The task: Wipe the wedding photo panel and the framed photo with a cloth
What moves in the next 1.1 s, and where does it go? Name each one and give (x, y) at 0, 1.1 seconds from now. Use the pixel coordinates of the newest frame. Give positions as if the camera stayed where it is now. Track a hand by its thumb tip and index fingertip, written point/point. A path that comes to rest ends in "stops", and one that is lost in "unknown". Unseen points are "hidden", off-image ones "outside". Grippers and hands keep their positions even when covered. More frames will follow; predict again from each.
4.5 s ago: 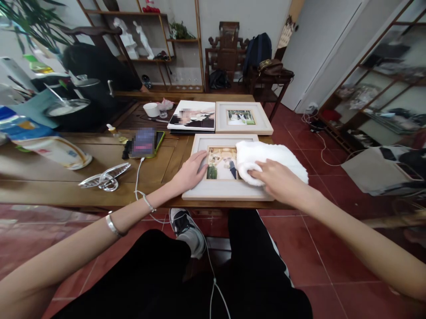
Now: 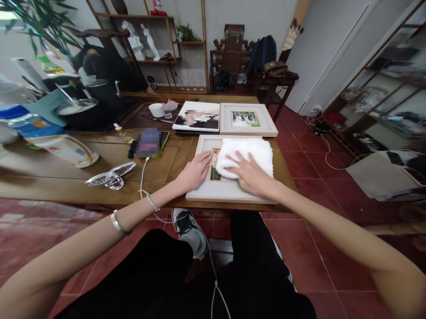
white fluffy cloth: (245, 159) (258, 178)
right hand: (243, 178)/(222, 167) (255, 204)/(235, 194)

